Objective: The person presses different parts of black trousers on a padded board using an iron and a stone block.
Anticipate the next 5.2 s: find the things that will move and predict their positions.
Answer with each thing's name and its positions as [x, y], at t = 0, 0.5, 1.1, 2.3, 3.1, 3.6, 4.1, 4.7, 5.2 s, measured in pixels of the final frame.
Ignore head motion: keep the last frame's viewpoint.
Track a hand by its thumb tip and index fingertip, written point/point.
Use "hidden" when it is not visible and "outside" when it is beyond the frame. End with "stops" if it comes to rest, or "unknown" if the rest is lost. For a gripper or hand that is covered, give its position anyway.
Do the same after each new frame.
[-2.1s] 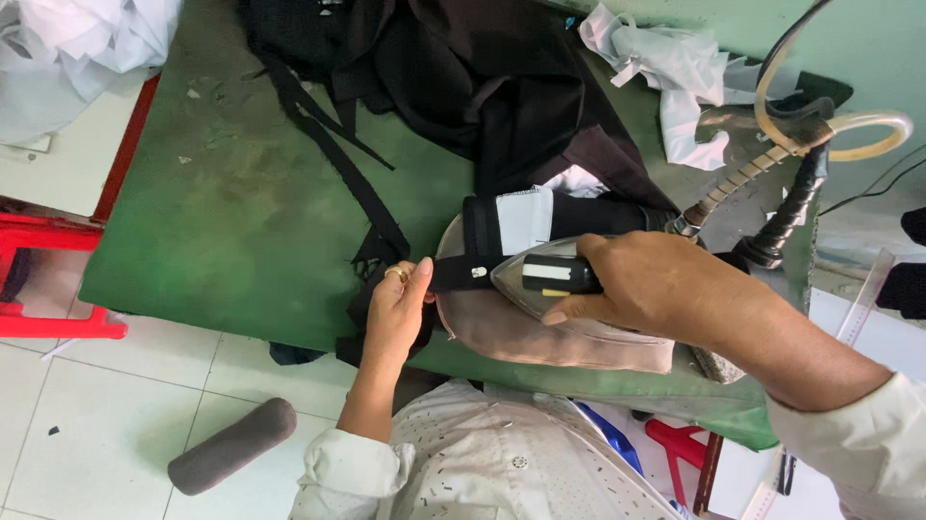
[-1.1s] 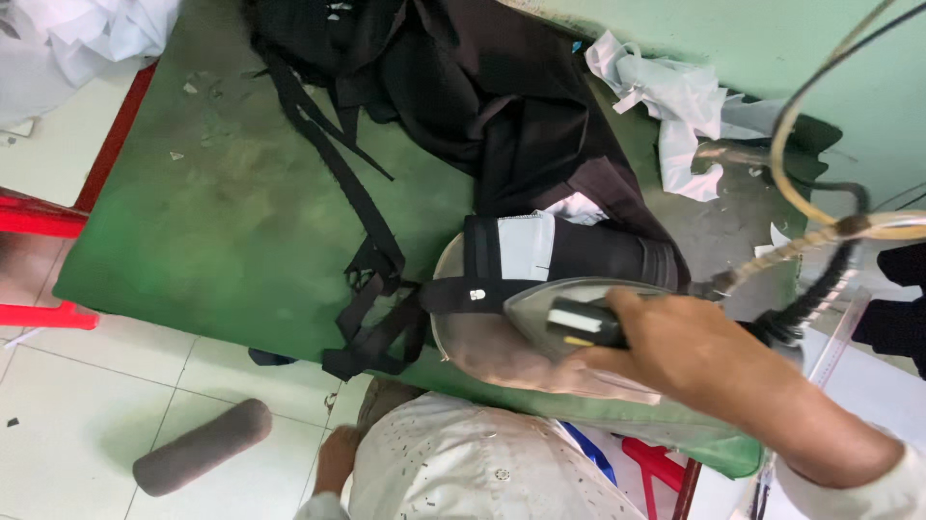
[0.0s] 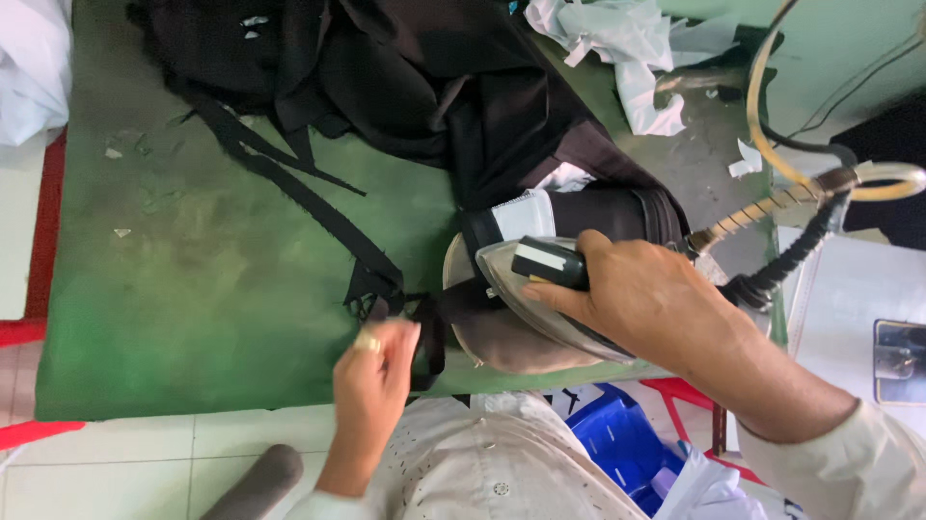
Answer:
steam iron with black handle: [586, 289] [615, 296] [669, 293] [658, 237] [672, 271] [667, 269] [696, 250] [723, 244] [763, 265]
black trousers: [477, 116] [492, 114] [497, 110] [488, 105] [487, 107] [488, 109] [495, 106] stops
left hand: [413, 337]/[410, 343] [447, 297]/[440, 325] [448, 298]/[446, 327] [442, 297]/[442, 324] [443, 299]/[443, 326] [444, 299]/[443, 327] [446, 299]/[444, 326] [442, 300]/[441, 325] [439, 300]/[440, 330]
right hand: [532, 291]/[602, 277] [557, 301]/[624, 287] [630, 311]/[683, 288] [601, 169]/[655, 195] [633, 175]/[644, 227] [640, 170]/[659, 219] [672, 143]/[684, 199] [705, 143]/[723, 201] [713, 198]/[743, 238]

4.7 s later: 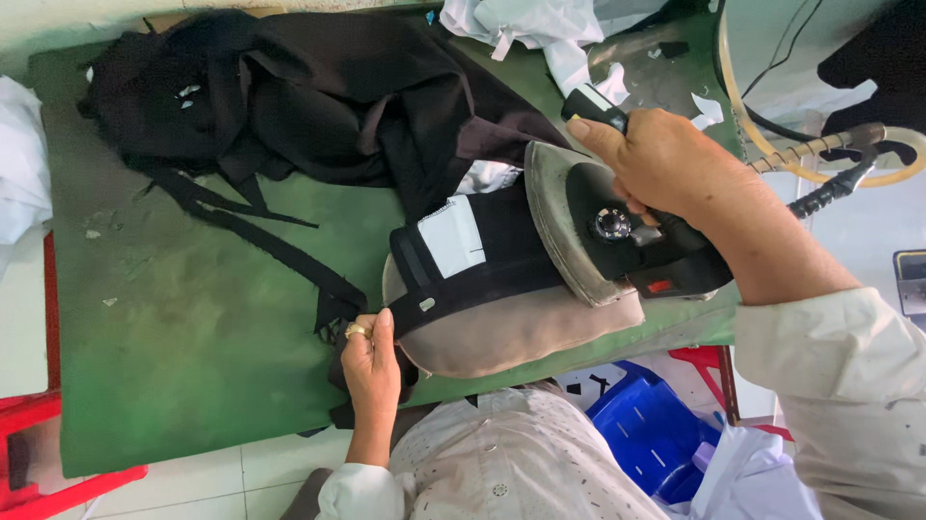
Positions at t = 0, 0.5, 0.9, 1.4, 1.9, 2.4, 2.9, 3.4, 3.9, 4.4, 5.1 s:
steam iron with black handle: [622, 217] [653, 233] [610, 252] [553, 279] [583, 269] [658, 214] [679, 211] [623, 209] [610, 217] [616, 251] [598, 290]
left hand: [383, 317]/[390, 340] [381, 317]/[389, 345] [379, 319]/[387, 346] [374, 319]/[383, 349] [378, 316]/[386, 345] [377, 321]/[377, 354] [374, 320]/[384, 346] [373, 320]/[384, 348] [372, 322]/[380, 346] [377, 321]/[387, 344] [377, 323]/[384, 351]
right hand: [574, 122]/[618, 173] [583, 176]/[636, 208] [557, 296]/[571, 244] [487, 319]/[519, 282] [530, 293]/[567, 255] [585, 168]/[677, 202] [609, 151]/[673, 194] [540, 165]/[607, 192] [521, 165]/[586, 195] [546, 234]/[596, 231] [547, 325]/[590, 294]

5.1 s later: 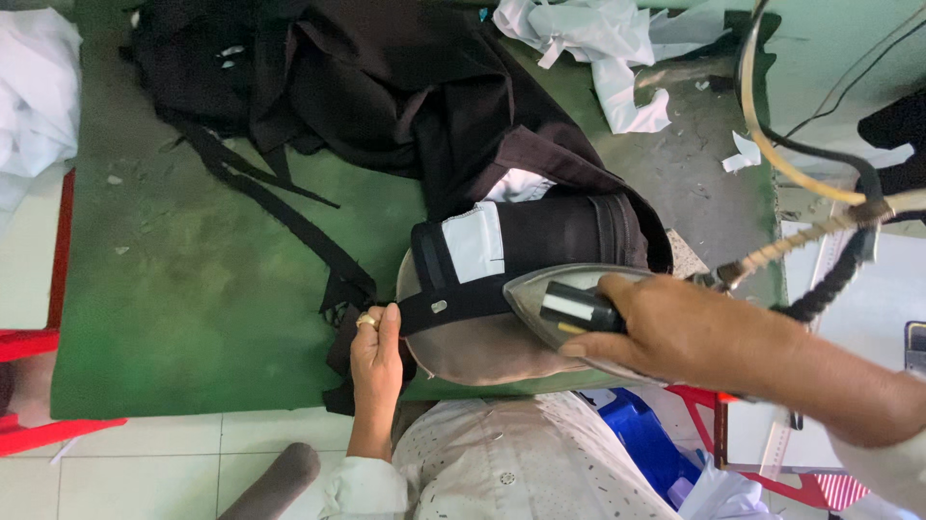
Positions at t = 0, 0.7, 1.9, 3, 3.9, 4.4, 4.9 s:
steam iron with black handle: [622, 318] [664, 292] [717, 265] [699, 249] [658, 269] [739, 224] [739, 151]
black trousers: [456, 118] [465, 113] [457, 113] [460, 118] [470, 114] [466, 117] [477, 123]
right hand: [566, 346]/[611, 320] [594, 286]/[644, 291] [679, 174]/[745, 264] [618, 168]/[701, 245] [632, 285]/[644, 282] [723, 193]/[768, 213] [721, 153]/[733, 134]

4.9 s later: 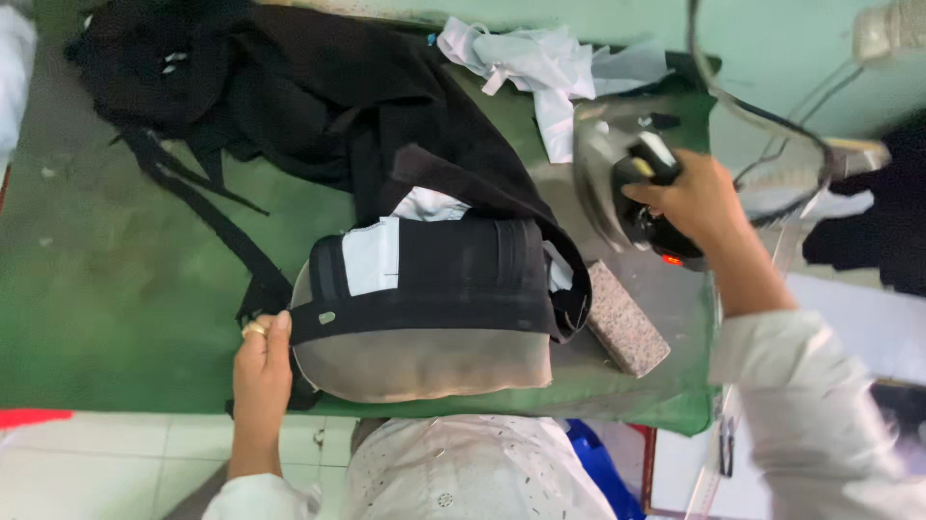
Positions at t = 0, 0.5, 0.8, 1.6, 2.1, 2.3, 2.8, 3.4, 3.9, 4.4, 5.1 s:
speckled stone block: [624, 319] [624, 319] [568, 319] [238, 356] [450, 236] [482, 219] [629, 340] [622, 326] stops
black trousers: [398, 144] [389, 153] [382, 150] [381, 147] [372, 143] [379, 140] [376, 164] [381, 154] [428, 149] [370, 136] [395, 188]
left hand: [281, 321]/[278, 352] [284, 324]/[281, 351] [283, 325]/[286, 351] [285, 322]/[293, 345] [284, 317]/[292, 344] [287, 316]/[293, 338] [273, 320]/[259, 315] [429, 354]/[432, 292] [359, 257]/[377, 224] [127, 136]/[86, 107] [252, 346]/[273, 311]
right hand: [631, 192]/[648, 174] [620, 300]/[646, 265] [591, 318]/[620, 279] [375, 362]/[342, 306] [469, 251]/[480, 186] [479, 220]/[496, 158] [609, 320]/[655, 300] [554, 333]/[553, 288] [820, 149]/[807, 122] [614, 182]/[598, 129] [628, 270]/[602, 247]

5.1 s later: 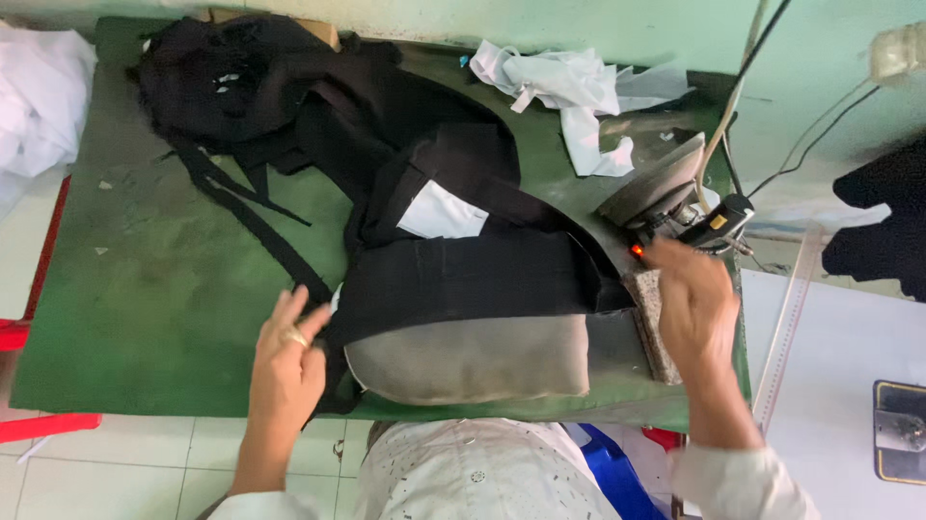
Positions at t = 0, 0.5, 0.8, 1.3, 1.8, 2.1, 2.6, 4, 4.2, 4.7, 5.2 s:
steam iron with black handle: [671, 202] [671, 202] [671, 202] [671, 202] [671, 202] [671, 202] [671, 202] [671, 202] [674, 202] [599, 241] [533, 234]
black trousers: [441, 195] [443, 197] [446, 192] [443, 192] [448, 186] [453, 189] [453, 185] [437, 193] [436, 197] [431, 194] [415, 194]
left hand: [307, 344]/[328, 310] [449, 296]/[435, 245] [454, 299]/[444, 245] [449, 298]/[445, 250] [447, 297]/[435, 248] [434, 294]/[431, 256] [421, 333]/[397, 275] [437, 317]/[400, 264] [439, 319]/[403, 267] [400, 304]/[393, 264] [416, 309]/[392, 266]
right hand: [669, 271]/[643, 249] [576, 260]/[606, 258] [578, 284]/[564, 290] [538, 232]/[551, 247] [637, 243]/[634, 242] [543, 301]/[560, 255] [536, 414]/[579, 297] [684, 243]/[753, 219] [673, 225]/[688, 221] [566, 224]/[632, 224] [485, 177]/[548, 197]

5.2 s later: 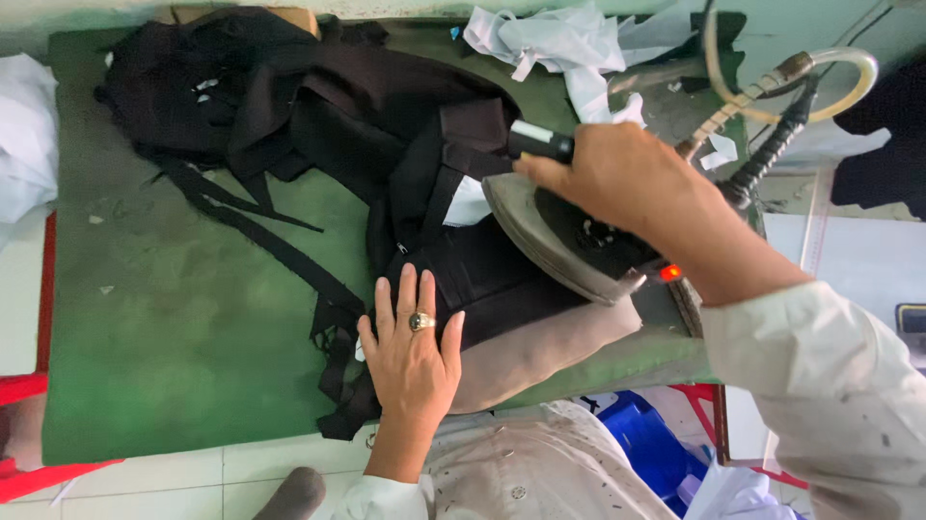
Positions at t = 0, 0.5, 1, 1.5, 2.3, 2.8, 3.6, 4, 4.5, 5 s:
steam iron with black handle: [593, 224] [588, 224] [586, 290] [517, 306] [523, 291] [562, 228] [537, 193] [543, 273] [525, 305] [547, 328]
black trousers: [427, 188] [429, 181] [432, 191] [433, 183] [433, 183] [422, 177] [418, 172] [428, 188] [429, 200] [415, 206]
left hand: [462, 314]/[429, 272] [462, 315]/[428, 276] [419, 343]/[382, 300] [315, 362]/[356, 353] [341, 334]/[332, 295] [433, 328]/[366, 290] [432, 323]/[377, 287] [406, 328]/[373, 302] [355, 382]/[413, 400] [384, 367]/[393, 377]
right hand: [520, 165]/[584, 177] [510, 150]/[575, 174] [539, 321]/[571, 270] [429, 365]/[473, 306] [454, 309]/[494, 285] [538, 189]/[539, 180] [508, 177]/[524, 158] [516, 293]/[520, 268] [447, 367]/[505, 310] [553, 362]/[547, 345]

